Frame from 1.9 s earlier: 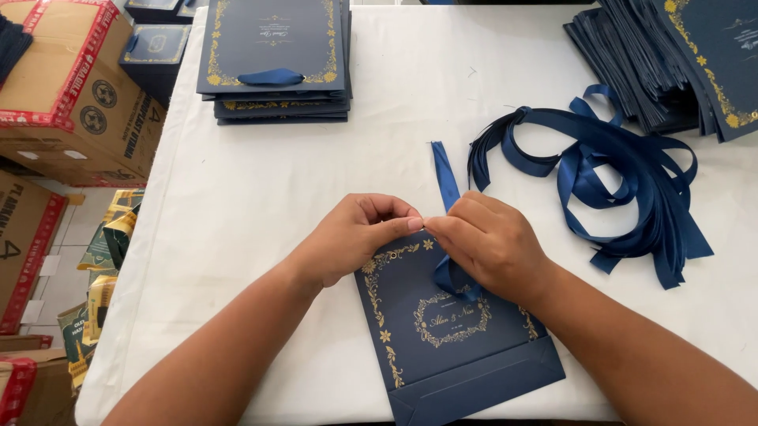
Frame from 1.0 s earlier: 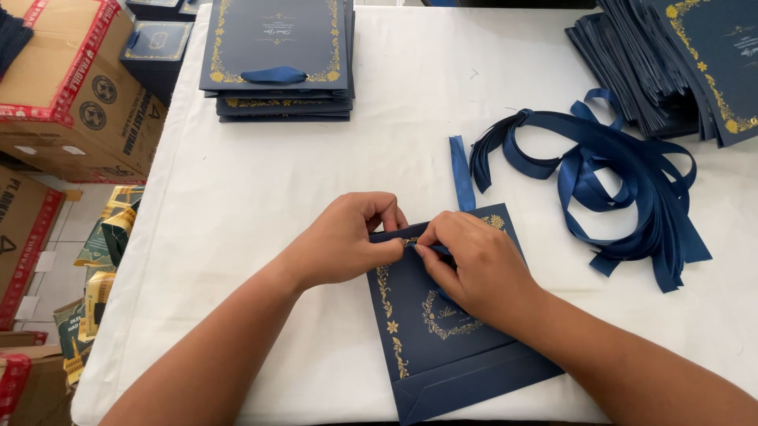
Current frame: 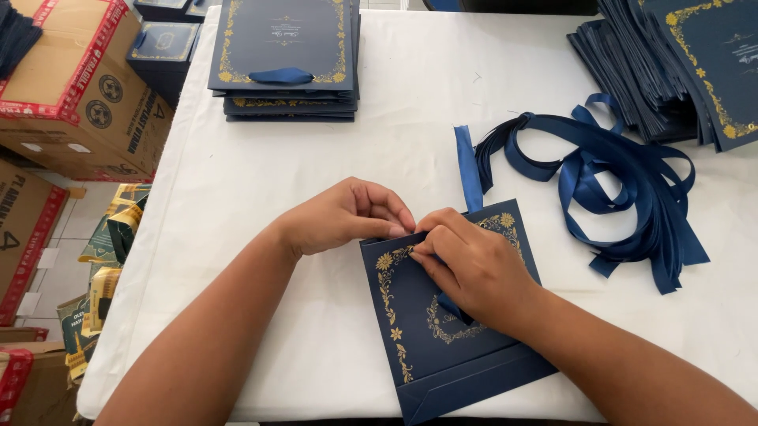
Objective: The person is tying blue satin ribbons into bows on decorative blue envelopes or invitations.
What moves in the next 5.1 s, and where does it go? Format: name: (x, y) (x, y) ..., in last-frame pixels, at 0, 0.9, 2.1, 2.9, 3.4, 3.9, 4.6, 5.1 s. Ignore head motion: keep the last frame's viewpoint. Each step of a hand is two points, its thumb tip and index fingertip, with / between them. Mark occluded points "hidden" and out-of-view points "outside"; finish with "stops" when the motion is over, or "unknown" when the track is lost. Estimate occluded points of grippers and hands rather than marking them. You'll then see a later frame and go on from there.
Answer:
navy paper gift bag with gold floral print: (457, 312) (470, 325) (438, 333) (435, 330) stops
blue satin ribbon handle: (452, 305) (446, 290) (430, 255) (429, 252) (429, 247) (431, 188) (419, 177) (432, 191)
left hand: (408, 232)/(419, 228) (387, 190)/(353, 222) (383, 194)/(362, 216) (401, 187)/(381, 190) (405, 149)/(404, 144) (422, 152)/(428, 143) (431, 144)/(432, 142) (427, 146)/(424, 142)
right hand: (419, 251)/(430, 256) (477, 177)/(497, 205) (475, 178)/(482, 212) (455, 193)/(461, 194) (441, 175)/(440, 163) (438, 164)/(441, 175) (422, 177)/(436, 173) (426, 173)/(436, 175)

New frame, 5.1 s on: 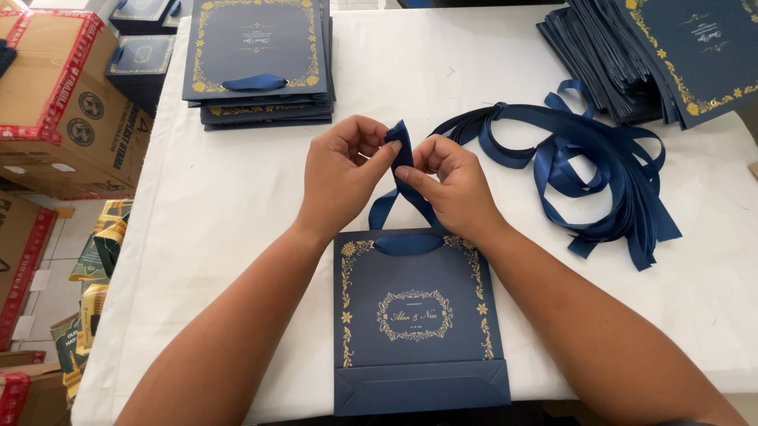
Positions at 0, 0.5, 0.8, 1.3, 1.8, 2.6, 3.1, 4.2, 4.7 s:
navy paper gift bag with gold floral print: (418, 319) (418, 319) (418, 319) (418, 319) (418, 319) (397, 303) (397, 297) (407, 254) (410, 251)
blue satin ribbon handle: (406, 187) (411, 189) (417, 189) (418, 197) (406, 198) (400, 185) (393, 190) (400, 174) (404, 171)
left hand: (396, 144)/(394, 139) (394, 141)/(392, 141) (401, 141)/(398, 141) (411, 165)/(415, 145) (392, 137)/(403, 134) (361, 120)/(372, 117) (357, 118)/(366, 113) (370, 121)/(382, 119) (403, 171)/(392, 109)
right hand: (399, 170)/(409, 171) (395, 161)/(401, 167) (408, 154)/(411, 156) (401, 162)/(406, 163) (391, 181)/(394, 176) (394, 193)/(402, 177) (403, 179)/(390, 180) (410, 156)/(414, 161) (402, 157)/(408, 164)

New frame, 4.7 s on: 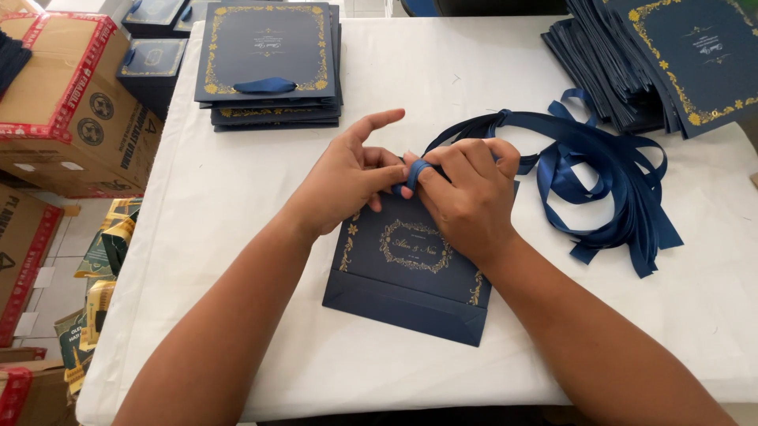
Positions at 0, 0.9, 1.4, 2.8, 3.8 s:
navy paper gift bag with gold floral print: (417, 253) (394, 258) (396, 258) (409, 264) (415, 271)
left hand: (412, 174)/(403, 115) (396, 170)/(387, 93) (400, 168)/(409, 102) (408, 155)/(408, 153) (407, 159)/(407, 161)
right hand: (412, 161)/(417, 168) (411, 178)/(415, 179) (423, 176)/(409, 180) (420, 165)/(427, 159) (420, 166)/(422, 162)

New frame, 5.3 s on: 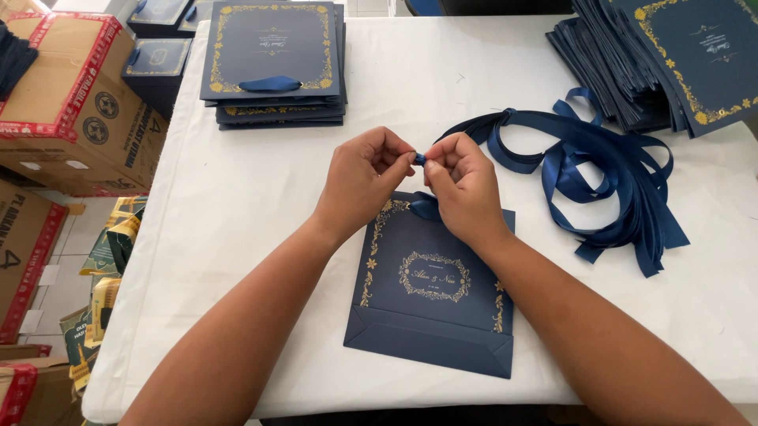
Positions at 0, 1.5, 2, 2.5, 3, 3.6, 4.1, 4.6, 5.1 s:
navy paper gift bag with gold floral print: (434, 282) (435, 282) (434, 283) (436, 283) (435, 283) (432, 282) (431, 281) (432, 283) (509, 308)
blue satin ribbon handle: (422, 195) (423, 202) (428, 166) (426, 166) (423, 166) (423, 199) (421, 197) (436, 173) (591, 277)
left hand: (413, 155)/(414, 156) (416, 147)/(415, 152) (409, 146)/(412, 154) (410, 143)/(412, 152) (405, 141)/(409, 148) (413, 162)/(417, 151) (410, 168)/(409, 158) (407, 205)/(410, 190) (450, 346)/(436, 351)
right hand: (431, 161)/(427, 158) (422, 156)/(419, 155) (417, 160)/(424, 154) (416, 156)/(417, 156) (420, 156)/(418, 157) (423, 157)/(418, 159) (421, 161)/(420, 170) (452, 141)/(459, 141) (613, 303)/(601, 287)

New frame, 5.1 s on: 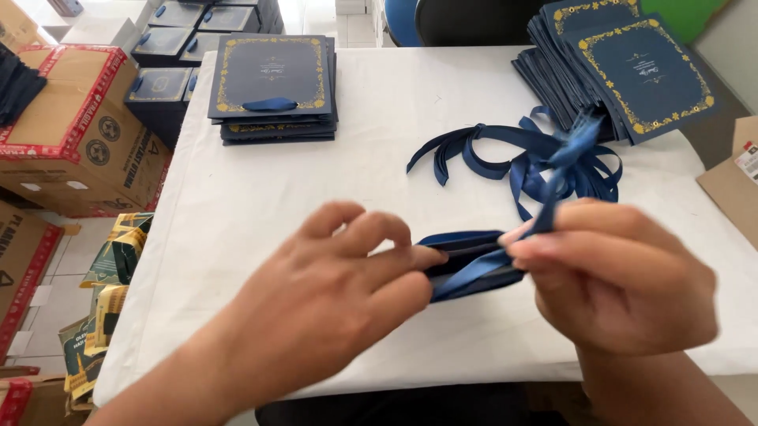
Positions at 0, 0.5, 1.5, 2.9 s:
navy paper gift bag with gold floral print: (464, 266) (455, 293) (457, 235) (251, 70)
blue satin ribbon handle: (521, 237) (451, 333) (450, 234) (256, 93)
left hand: (417, 292)/(408, 298) (416, 338)/(393, 348) (412, 252)/(396, 170) (353, 210)/(340, 214)
right hand: (530, 249)/(525, 240) (430, 388)/(460, 305) (494, 258)/(548, 230) (266, 48)/(278, 22)

